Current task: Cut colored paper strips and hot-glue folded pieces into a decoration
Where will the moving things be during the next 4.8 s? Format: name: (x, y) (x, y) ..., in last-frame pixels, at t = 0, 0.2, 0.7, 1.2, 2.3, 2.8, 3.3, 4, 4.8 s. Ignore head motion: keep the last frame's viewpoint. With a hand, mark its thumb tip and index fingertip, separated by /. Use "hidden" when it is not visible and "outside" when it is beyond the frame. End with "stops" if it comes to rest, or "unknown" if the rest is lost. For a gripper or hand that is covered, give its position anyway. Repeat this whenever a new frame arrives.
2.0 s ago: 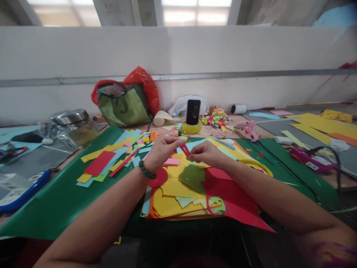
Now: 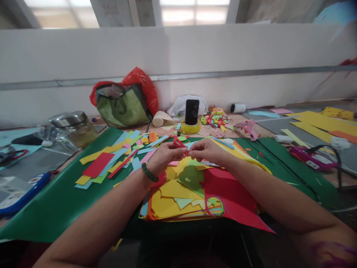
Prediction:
narrow red paper strip: (180, 144) (179, 144) (180, 143) (177, 142) (190, 162) (187, 163) stops
pink hot glue gun: (248, 128) (248, 128) (248, 128) (248, 128) hidden (264, 112) (208, 155) stops
left hand: (191, 151)/(186, 151) (191, 149)/(185, 150) (190, 149)/(185, 150) (190, 146)/(183, 148) (192, 163)/(190, 168) (190, 164)/(183, 171) (191, 168)/(185, 171) stops

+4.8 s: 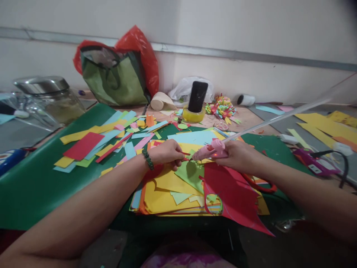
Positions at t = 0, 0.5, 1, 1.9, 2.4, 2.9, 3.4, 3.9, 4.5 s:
narrow red paper strip: (186, 156) (186, 143) (189, 133) (193, 133) (193, 142) (194, 143) stops
pink hot glue gun: (213, 150) (249, 116) (249, 119) (249, 126) stops
left hand: (188, 159)/(182, 163) (192, 147)/(185, 151) (194, 134)/(191, 140) (197, 134)/(197, 143) (203, 149)/(198, 160) (202, 149)/(197, 161) (203, 152)/(198, 162) (199, 153)/(196, 155) (198, 150)/(192, 154)
right hand: (214, 158)/(215, 160) (236, 123)/(247, 129) unknown

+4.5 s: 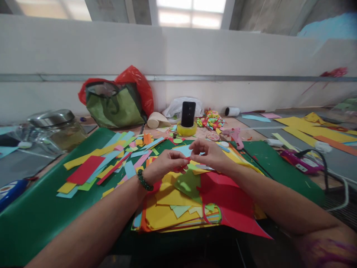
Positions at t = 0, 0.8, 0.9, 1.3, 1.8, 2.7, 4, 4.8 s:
narrow red paper strip: (187, 159) (168, 150) (167, 152) (170, 146) hidden hidden hidden hidden
left hand: (192, 162)/(188, 166) (170, 156)/(175, 140) (169, 158)/(172, 141) (164, 136)/(167, 132) (168, 143)/(168, 139) (111, 108)/(131, 122) (166, 143)/(164, 144) (160, 141)/(166, 137)
right hand: (190, 157)/(191, 150) (195, 150)/(195, 146) (198, 155)/(200, 157) (204, 178)/(212, 183) (171, 154)/(167, 137) (182, 154)/(179, 148) (219, 128)/(219, 124) (211, 186)/(202, 185)

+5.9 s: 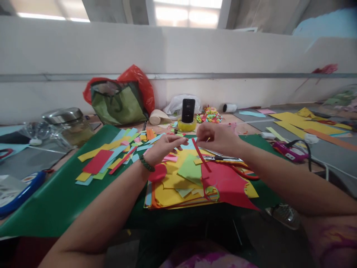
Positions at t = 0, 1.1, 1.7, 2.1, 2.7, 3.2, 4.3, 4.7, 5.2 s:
narrow red paper strip: (200, 153) (184, 139) (185, 139) (184, 139) (187, 141) (187, 143) (185, 146) stops
right hand: (197, 145)/(197, 140) (185, 143)/(186, 147) (185, 145)/(185, 147) (185, 145)/(185, 147) (188, 149)/(188, 151) (187, 150)/(189, 153) stops

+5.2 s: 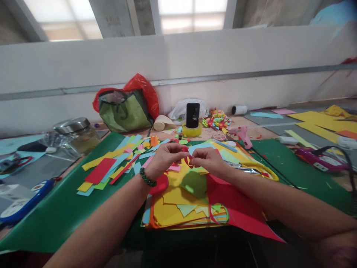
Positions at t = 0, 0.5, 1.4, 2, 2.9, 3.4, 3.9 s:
left hand: (194, 156)/(189, 152) (191, 153)/(184, 153) (185, 147)/(178, 148) (187, 147)/(180, 150) (190, 154)/(185, 156) (186, 156)/(186, 163) (186, 162)/(198, 151)
right hand: (190, 161)/(190, 166) (187, 158)/(189, 161) (187, 153)/(184, 146) (185, 160)/(186, 146) (189, 149)/(195, 154) (189, 161)/(194, 165) (196, 164)/(196, 166)

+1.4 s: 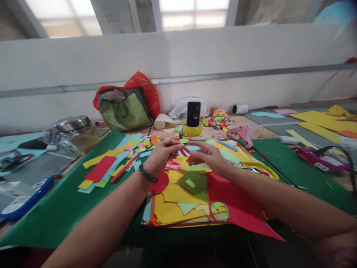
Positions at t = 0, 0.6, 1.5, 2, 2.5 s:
narrow red paper strip: (184, 150) (185, 151) (187, 157) hidden hidden
left hand: (186, 146)/(179, 147) (188, 146)/(181, 148) (191, 153)/(185, 154) (187, 154)/(187, 161) (187, 161)/(199, 150)
right hand: (188, 152)/(185, 144) (185, 159)/(186, 145) (190, 147)/(195, 153) (189, 159)/(194, 163) (197, 162)/(197, 165)

